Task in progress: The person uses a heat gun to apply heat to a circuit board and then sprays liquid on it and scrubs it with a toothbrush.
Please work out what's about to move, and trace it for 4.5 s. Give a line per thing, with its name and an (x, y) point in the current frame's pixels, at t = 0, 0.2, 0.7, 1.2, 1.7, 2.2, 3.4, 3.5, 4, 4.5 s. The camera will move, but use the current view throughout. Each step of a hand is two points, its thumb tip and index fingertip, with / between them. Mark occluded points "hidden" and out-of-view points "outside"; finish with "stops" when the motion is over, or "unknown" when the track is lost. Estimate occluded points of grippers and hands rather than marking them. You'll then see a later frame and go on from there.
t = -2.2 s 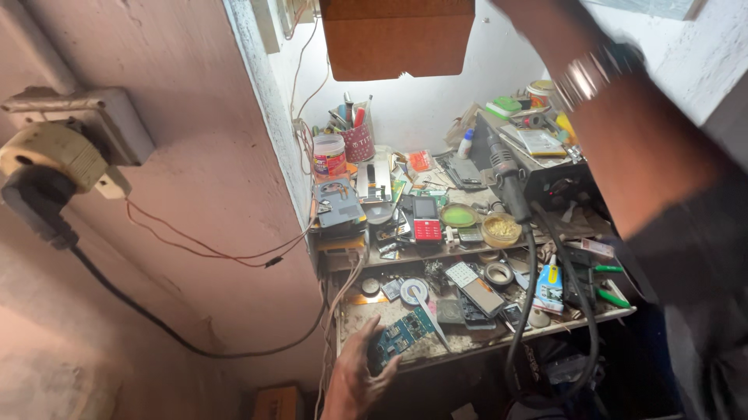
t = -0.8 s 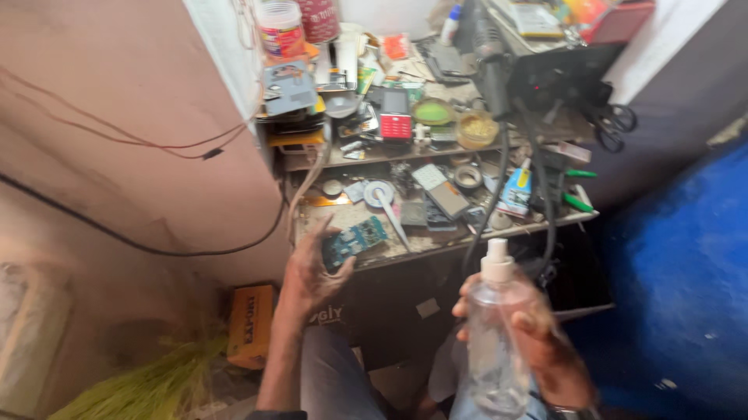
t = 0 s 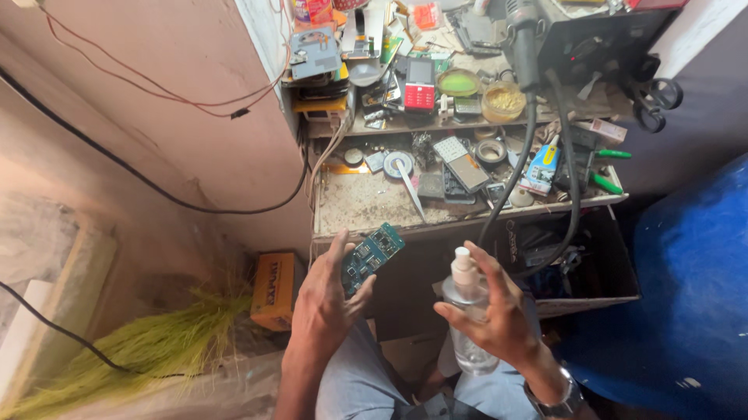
blue-green circuit board: (370, 257) (372, 266) (371, 270) (372, 269) (373, 272) (372, 272) (344, 221) (343, 216) (349, 211) (380, 253)
clear spray bottle: (471, 315) (454, 311) (438, 314) (441, 314) (440, 316) (440, 317) (469, 317) (470, 317) (470, 317) (451, 312)
left hand: (372, 278)/(342, 228) (373, 289)/(344, 240) (372, 295)/(343, 248) (373, 296)/(345, 249) (371, 297)/(346, 249) (371, 299)/(345, 250) (321, 238)/(322, 220) (311, 226)/(324, 212) (322, 221)/(323, 197) (377, 279)/(351, 230)
right hand: (440, 308)/(468, 247) (420, 300)/(445, 236) (401, 303)/(410, 242) (402, 302)/(411, 242) (402, 305)/(410, 243) (401, 304)/(408, 244) (431, 298)/(449, 237) (433, 300)/(451, 237) (431, 300)/(450, 238) (414, 297)/(427, 235)

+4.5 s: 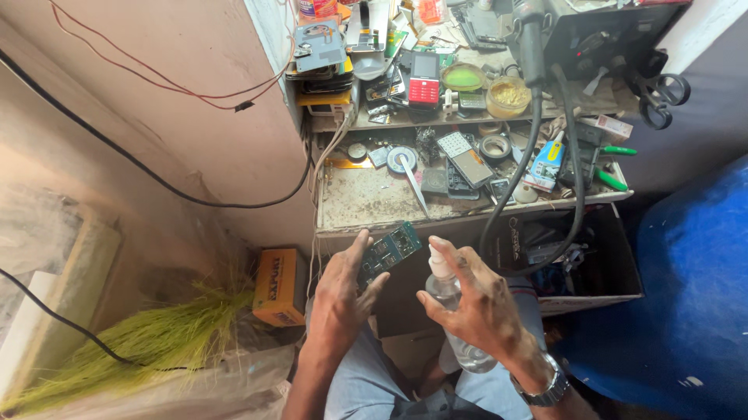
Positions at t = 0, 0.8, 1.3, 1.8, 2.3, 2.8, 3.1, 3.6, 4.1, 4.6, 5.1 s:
blue-green circuit board: (388, 252) (390, 255) (390, 255) (390, 259) (392, 261) (391, 262) (391, 262) (390, 262) (389, 262) (382, 262) (361, 274)
clear spray bottle: (458, 312) (457, 312) (457, 311) (456, 311) (456, 308) (457, 309) (457, 309) (456, 308) (455, 307) (450, 279) (360, 159)
right hand: (421, 296)/(436, 234) (418, 298)/(432, 236) (417, 295)/(431, 235) (417, 294)/(429, 236) (417, 287)/(428, 232) (418, 289)/(429, 234) (418, 287)/(429, 234) (418, 288)/(429, 232) (417, 287)/(427, 232) (414, 263)/(434, 199) (332, 163)/(375, 83)

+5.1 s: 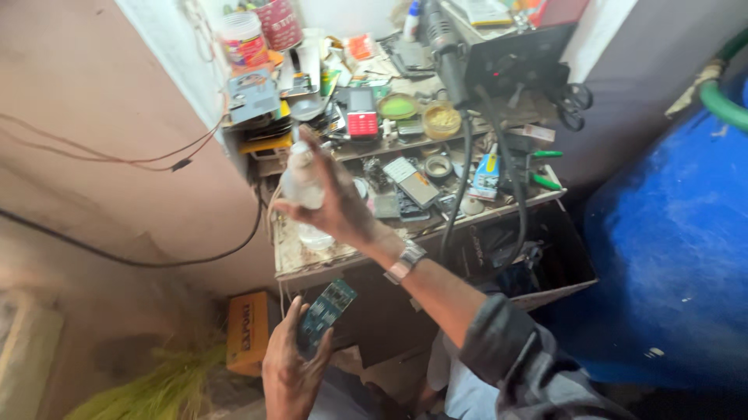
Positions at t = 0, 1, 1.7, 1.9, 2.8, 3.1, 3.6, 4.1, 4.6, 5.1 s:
red and white toothbrush: hidden hidden hidden hidden hidden hidden hidden (424, 195) (426, 184) (469, 227)
opened phone body with white keypad: (411, 182) (411, 182) (411, 182) (403, 181) (393, 193) stops
left hand: (328, 332)/(295, 296) (337, 330)/(310, 295) stops
right hand: (277, 209)/(305, 130) (513, 179)/(512, 171) (426, 192)/(436, 178) (394, 211)/(425, 175) (417, 193)/(423, 187) (412, 192)/(419, 185) (416, 186)/(425, 181) (423, 179)/(430, 174) (429, 193)/(440, 186) (500, 244)/(485, 245)

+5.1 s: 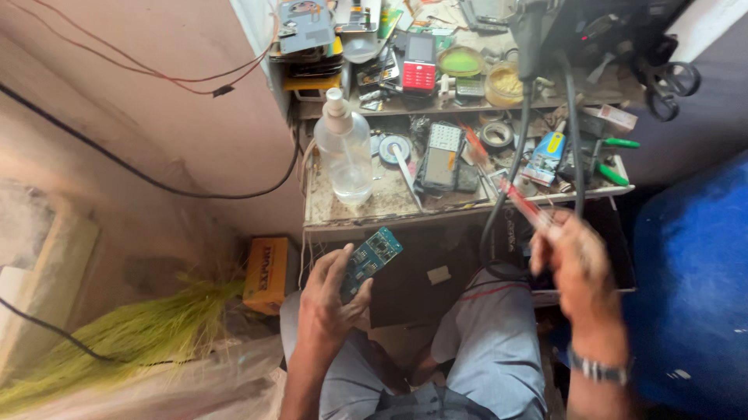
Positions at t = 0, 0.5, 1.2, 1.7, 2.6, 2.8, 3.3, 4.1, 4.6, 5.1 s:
blue-green circuit board: (370, 260) (375, 265) (360, 263) (359, 264) (359, 266) (360, 264) (361, 263) (366, 269) (368, 277) (357, 270)
red and white toothbrush: (521, 203) (417, 279) (408, 296) (413, 271) (406, 268) (411, 263) (395, 295) (409, 280) (410, 270) (415, 293)
left hand: (367, 282)/(347, 244) (374, 289)/(354, 254) (360, 286)/(338, 254) (359, 289)/(336, 257) (358, 289)/(336, 258) (359, 292)/(336, 258) (358, 290)/(335, 259) (363, 295)/(341, 263) (370, 299)/(350, 267) (359, 294)/(336, 264)
right hand: (554, 227)/(535, 225) (436, 314)/(434, 284) (441, 319)/(438, 290) (432, 306)/(427, 277) (427, 305)/(423, 276) (431, 304)/(425, 274) (427, 319)/(422, 289) (434, 309)/(427, 281) (434, 304)/(429, 275) (439, 323)/(435, 293)

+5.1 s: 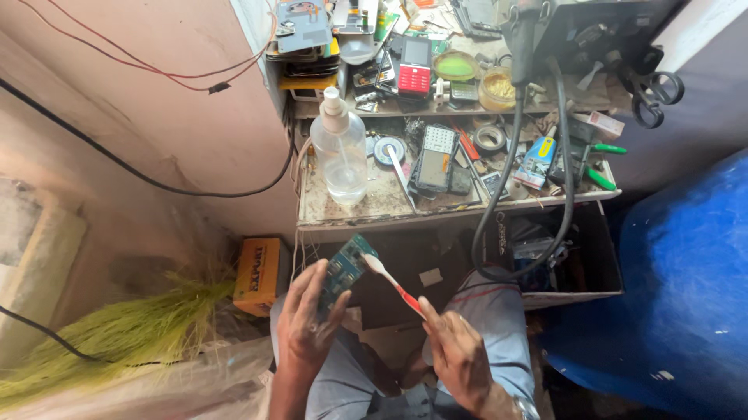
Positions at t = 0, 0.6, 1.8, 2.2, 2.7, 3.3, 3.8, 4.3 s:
blue-green circuit board: (345, 268) (360, 267) (347, 266) (343, 268) (336, 269) (330, 270) (330, 276) (354, 287)
red and white toothbrush: (403, 293) (394, 270) (391, 295) (390, 301) (373, 289) (372, 297) (380, 274) (391, 301)
left hand: (347, 293)/(324, 262) (360, 290)/(336, 260) (349, 290)/(323, 260) (341, 291)/(315, 261) (343, 290)/(261, 263) (336, 293)/(258, 268) (341, 293)/(264, 261) (353, 313)/(282, 246)
right hand: (426, 323)/(423, 292) (418, 307)/(413, 279) (420, 324)/(414, 294) (421, 322)/(411, 294) (403, 324)/(395, 294) (416, 319)/(401, 290) (408, 304)/(402, 276) (437, 305)/(411, 286)

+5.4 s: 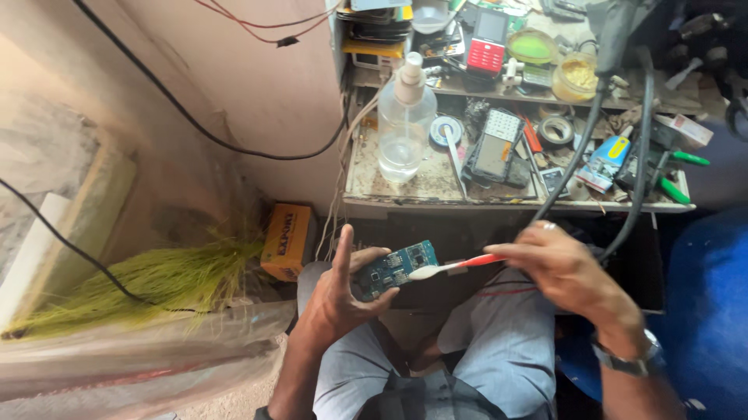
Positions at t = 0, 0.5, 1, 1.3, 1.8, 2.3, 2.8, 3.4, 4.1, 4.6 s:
blue-green circuit board: (396, 270) (383, 257) (362, 251) (366, 254) (357, 257) (350, 262) (344, 261) (331, 251) (373, 259) (382, 267)
clear spray bottle: (404, 121) (404, 121) (404, 121) (404, 121) (404, 121) (404, 121) (404, 121) (449, 175) (466, 327) (452, 307)
red and white toothbrush: (470, 262) (435, 258) (432, 279) (408, 282) (451, 277) (451, 182) (408, 166) stops
left hand: (394, 293)/(339, 223) (387, 281)/(318, 236) (366, 270)/(289, 236) (371, 277)/(296, 243) (360, 278)/(277, 241) (354, 286)/(275, 250) (352, 280)/(274, 244) (341, 270)/(262, 238) (378, 280)/(326, 237) (388, 289)/(348, 247)
right hand: (511, 265)/(490, 247) (461, 293)/(458, 268) (452, 304)/(450, 278) (436, 305)/(432, 278) (477, 314)/(475, 290) (464, 213)/(464, 196) (422, 185)/(452, 137) (430, 191)/(467, 110) (466, 286)/(461, 238) (425, 266)/(420, 231)

